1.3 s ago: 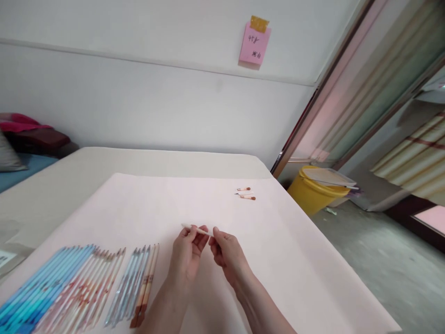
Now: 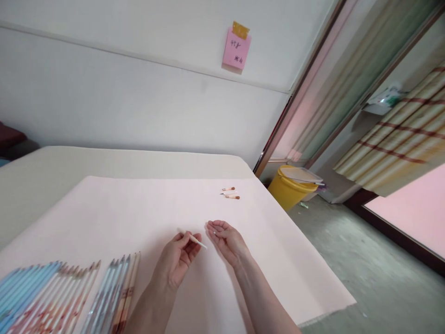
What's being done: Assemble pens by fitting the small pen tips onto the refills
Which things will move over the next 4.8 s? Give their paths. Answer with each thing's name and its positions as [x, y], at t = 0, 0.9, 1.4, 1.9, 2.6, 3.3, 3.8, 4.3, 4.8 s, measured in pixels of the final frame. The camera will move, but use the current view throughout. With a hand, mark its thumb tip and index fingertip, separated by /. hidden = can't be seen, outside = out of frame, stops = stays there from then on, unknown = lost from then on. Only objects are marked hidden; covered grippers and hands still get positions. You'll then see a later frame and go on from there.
cream pen barrel: [191, 238] [186, 240] [182, 248] [187, 244] [180, 238] [177, 239] [175, 240] [182, 239] [174, 239]
thin pen refill: [203, 246] [196, 250] [186, 267] [192, 273] [190, 266] [187, 263] [184, 267] [189, 266] [181, 260]
brown-ended pen top: [233, 197] [233, 197] [233, 197] [233, 197] [233, 196] [214, 215] [199, 239] [211, 237] [208, 242]
left hand: [191, 234]/[189, 233] [185, 235]/[185, 234] [188, 236]/[185, 238] [200, 237]/[199, 236] [193, 232]/[192, 234] [190, 231]/[188, 233] [189, 233]/[188, 234] [195, 235]/[193, 234] [173, 225]/[182, 228]
right hand: [215, 234]/[218, 223] [212, 225]/[215, 228] [205, 233]/[207, 231] [201, 233]/[204, 239] [239, 203]/[237, 197] [219, 216]/[216, 218] [207, 239]/[201, 242] [211, 239]/[206, 242] [208, 244]/[203, 249]

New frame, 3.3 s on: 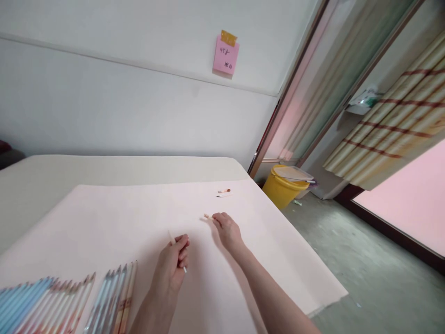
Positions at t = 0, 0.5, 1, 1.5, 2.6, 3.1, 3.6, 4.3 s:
cream pen barrel: [175, 245] [172, 246] [179, 245] [172, 245] [172, 243] [177, 239] [180, 237] [181, 237]
brown-ended pen top: [210, 219] [196, 244] [208, 241] [205, 246] [195, 260] [199, 259] [204, 254] [201, 254]
left hand: [187, 236]/[185, 239] [186, 238]/[185, 239] [192, 240]/[190, 239] [170, 232]/[179, 234] [169, 233]/[174, 236] [176, 230]/[182, 233] [179, 230]/[185, 233] [181, 228]/[185, 231]
right hand: [215, 219]/[213, 221] [204, 243]/[199, 246] [208, 243]/[203, 246] [206, 248]/[200, 253] [192, 259]/[190, 269] [196, 261]/[193, 266] [197, 255]/[195, 269] [193, 260]/[192, 262]

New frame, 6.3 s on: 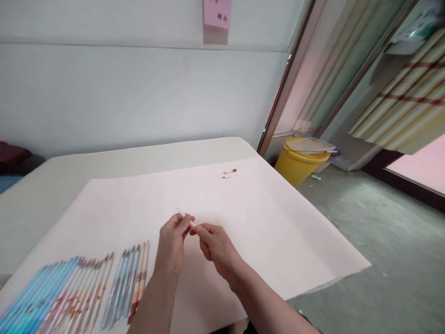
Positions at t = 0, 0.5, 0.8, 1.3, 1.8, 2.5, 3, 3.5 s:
brown-ended pen top: [196, 229] [204, 237] [202, 236] [205, 238] [205, 238] [206, 235] [205, 235] [209, 240]
left hand: [190, 215]/[194, 219] [193, 216]/[198, 216] [194, 216]/[197, 218] [194, 215]/[198, 217] [195, 216]/[199, 217] [197, 216]/[200, 218] [197, 217]/[201, 220] [198, 217]/[202, 216]
right hand: [199, 223]/[198, 236] [201, 222]/[198, 234] [200, 222]/[200, 236] [201, 220]/[202, 236] [202, 220]/[202, 236] [203, 218]/[205, 234] [202, 220]/[207, 235] [209, 215]/[201, 230]

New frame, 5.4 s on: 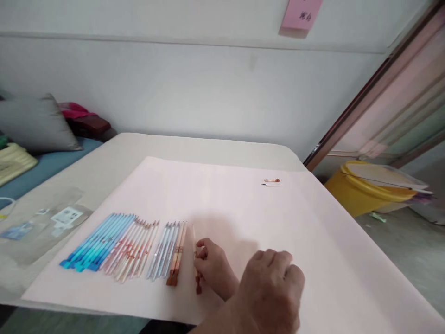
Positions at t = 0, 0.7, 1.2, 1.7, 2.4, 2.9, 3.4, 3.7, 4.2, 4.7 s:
cream pen barrel: [195, 244] [187, 238] [188, 234] stops
brown-ended pen top: [197, 276] [167, 272] [190, 250] stops
cream pen barrel: [273, 186] [273, 186] [273, 186] [273, 186] [273, 186] [268, 185] [269, 191] [252, 204] [233, 219] [216, 212]
thin pen refill: [267, 185] [267, 185] [267, 185] [267, 185] [267, 185] [265, 185] [266, 189] [252, 200] [234, 217] [238, 221]
left hand: [295, 285]/[299, 286] [294, 297]/[289, 287] [283, 284]/[285, 283] unknown
right hand: [203, 258]/[196, 249] [188, 257]/[183, 243] [201, 254]/[195, 239] [248, 219]/[245, 217] [282, 189]/[277, 186] [271, 188]/[273, 183] [274, 192]/[274, 193] [259, 210]/[260, 211] [240, 229]/[237, 230] [254, 224]/[247, 230]

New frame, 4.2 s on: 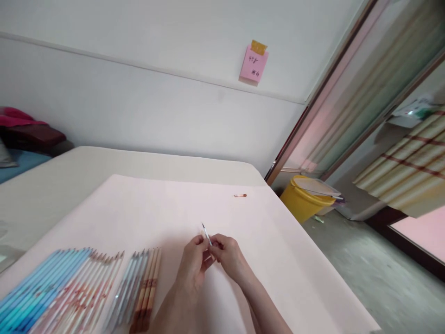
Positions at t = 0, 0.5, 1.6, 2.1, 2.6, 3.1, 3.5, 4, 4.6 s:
cream pen barrel: [207, 238] [190, 232] [203, 234] [203, 235] [202, 234] [200, 234] [194, 230] stops
thin pen refill: [207, 236] [211, 240] [215, 244] [214, 240] [216, 241] [212, 238] [207, 233] stops
left hand: [212, 237]/[212, 237] [189, 229]/[187, 227] [202, 229]/[202, 232] [203, 231]/[202, 232] [204, 229]/[204, 231] [199, 231]/[198, 232] [192, 228]/[192, 229] stops
right hand: [212, 248]/[210, 250] [224, 242]/[219, 248] [213, 240]/[214, 245] [213, 237]/[219, 248] [216, 240]/[216, 239] [219, 236]/[219, 237] [237, 203]/[233, 200] [233, 194]/[233, 193] [235, 196]/[233, 197]

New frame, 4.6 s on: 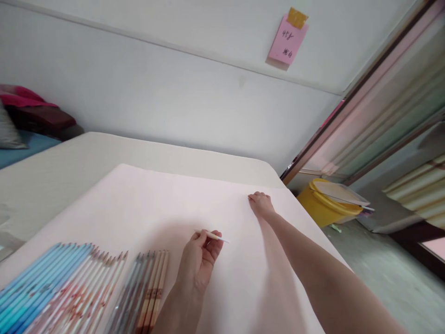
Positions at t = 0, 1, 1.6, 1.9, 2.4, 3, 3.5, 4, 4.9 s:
cream pen barrel: [209, 235] [208, 233] [205, 234] [207, 238] [223, 244] [228, 242] [221, 243] [225, 241] [230, 240]
brown-ended pen top: hidden hidden [242, 261] [244, 268] [247, 268] [258, 277] [245, 265] [244, 260] [251, 261]
left hand: [206, 231]/[207, 232] [205, 230]/[204, 231] [204, 228]/[204, 231] [206, 230]/[205, 234] [224, 237]/[224, 242] [230, 241]/[233, 243] [224, 236]/[225, 242] [225, 236]/[226, 243] [231, 239]/[233, 242]
right hand: [252, 198]/[249, 199] [244, 196]/[242, 197] [239, 251]/[234, 245] [238, 258]/[234, 253] [242, 262]/[239, 257] [242, 254]/[241, 266] [236, 255]/[235, 270] [238, 255]/[237, 271] [243, 251]/[241, 268]

